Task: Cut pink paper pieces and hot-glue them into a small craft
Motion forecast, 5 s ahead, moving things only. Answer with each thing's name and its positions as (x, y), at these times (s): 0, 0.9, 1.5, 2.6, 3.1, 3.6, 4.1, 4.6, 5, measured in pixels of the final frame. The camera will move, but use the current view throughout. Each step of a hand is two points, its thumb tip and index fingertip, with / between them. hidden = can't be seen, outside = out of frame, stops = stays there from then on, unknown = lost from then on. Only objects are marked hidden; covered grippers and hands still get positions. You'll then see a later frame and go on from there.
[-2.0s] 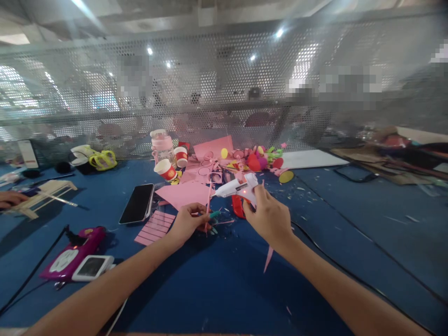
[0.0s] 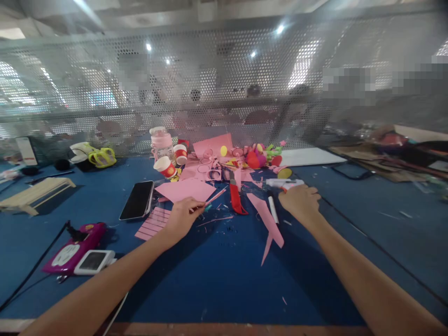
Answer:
thin rolled pink paper stick: (214, 197) (218, 213) (219, 210) (220, 209) (220, 210) (220, 212) (222, 214) (219, 212) (213, 212)
left hand: (205, 208)/(208, 205) (207, 220)/(211, 209) (215, 232)/(215, 207) unknown

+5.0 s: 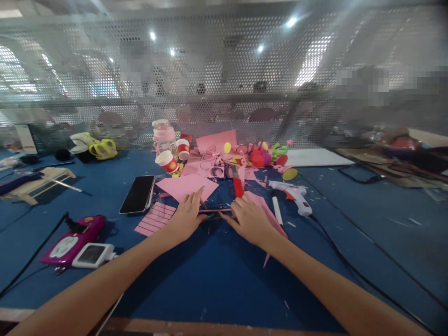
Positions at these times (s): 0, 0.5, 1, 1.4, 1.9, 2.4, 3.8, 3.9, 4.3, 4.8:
thin rolled pink paper stick: (216, 210) (221, 200) (223, 208) (224, 202) (225, 202) (227, 203) (230, 206) (231, 206) stops
left hand: (205, 211)/(207, 190) (206, 206)/(213, 205) (212, 212)/(211, 219) (215, 212)/(217, 208) (211, 210)/(214, 202) (213, 211)/(215, 206) (222, 226)/(220, 220) (223, 226)/(221, 221) (223, 227)/(220, 224) (224, 227)/(220, 226)
right hand: (224, 213)/(231, 214) (241, 193)/(238, 202) (228, 197)/(229, 206) (235, 194)/(232, 197) (228, 202)/(227, 199) (227, 204)/(227, 205) (224, 210)/(224, 210) (224, 210)/(225, 210) (227, 209)/(232, 214) (230, 209)/(236, 212)

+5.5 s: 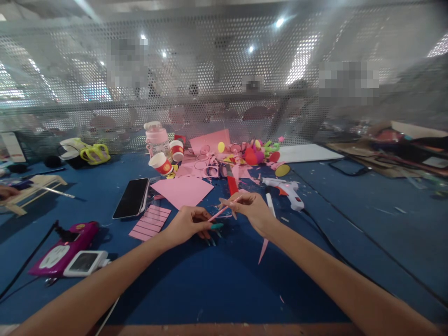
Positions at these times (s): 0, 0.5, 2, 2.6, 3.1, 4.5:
thin rolled pink paper stick: (223, 209) (223, 208) (219, 200) (225, 210) (225, 212) (192, 195)
left hand: (216, 225)/(213, 224) (216, 221)/(216, 222) (214, 215)/(211, 215) (219, 224)/(217, 223) (220, 225)/(219, 225) (197, 198)/(198, 200)
right hand: (226, 206)/(229, 207) (225, 204)/(225, 206) (229, 200)/(221, 193) (225, 209)/(222, 202) (219, 217)/(219, 216) (228, 186)/(230, 184)

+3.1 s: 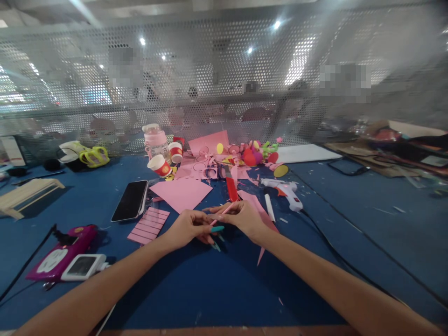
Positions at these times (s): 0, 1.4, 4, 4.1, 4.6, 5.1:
thin rolled pink paper stick: (222, 214) (190, 197) stops
blue-handled scissors: (217, 172) (217, 172) (217, 172) (217, 172) (215, 164) (213, 155)
left hand: (217, 227)/(217, 227) (195, 199)/(196, 202) (192, 197)/(192, 202) (192, 197)/(193, 202) (193, 199)/(193, 203) (195, 200)/(193, 203)
right hand: (216, 219)/(216, 218) (225, 187)/(227, 185) unknown

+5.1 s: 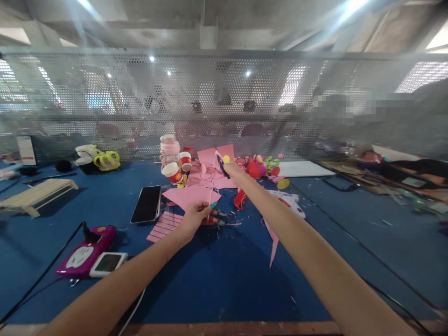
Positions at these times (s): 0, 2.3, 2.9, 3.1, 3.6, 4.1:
thin rolled pink paper stick: (210, 201) (206, 193) (202, 187) (202, 185) (204, 187) (206, 192)
blue-handled scissors: (223, 166) (237, 176) (247, 201) (248, 203) (251, 203) (253, 203)
left hand: (217, 205)/(212, 208) (213, 201)/(210, 204) (205, 195)/(203, 195) (205, 195)/(204, 195) (203, 197)/(204, 198) (207, 198)/(208, 199)
right hand: (219, 162)/(222, 162) (225, 165)/(222, 175) (239, 201)/(242, 209) (239, 206)/(247, 213) (242, 202)/(243, 211) (242, 204)/(246, 214)

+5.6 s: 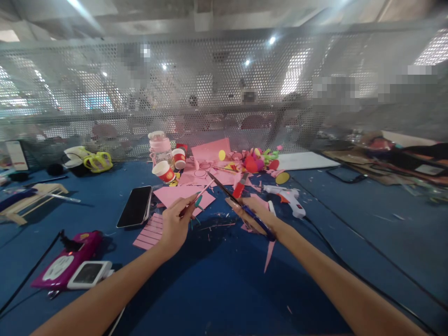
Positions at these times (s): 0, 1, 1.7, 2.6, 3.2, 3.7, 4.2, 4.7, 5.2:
blue-handled scissors: (242, 205) (242, 205) (235, 202) (226, 205) hidden hidden hidden hidden hidden
small pink paper craft: hidden hidden hidden hidden (214, 205) (210, 213) (209, 213) (211, 205) (203, 196)
left hand: (195, 203)/(199, 196) (196, 205)/(201, 198) (194, 199)/(186, 195) unknown
right hand: (230, 208)/(229, 209) (229, 207)/(237, 216) (231, 205)/(239, 213) (231, 210)/(238, 204) (213, 214)/(211, 210) (213, 216)/(212, 220) (214, 214)/(212, 222) (217, 210)/(216, 210) (216, 211)/(219, 204)

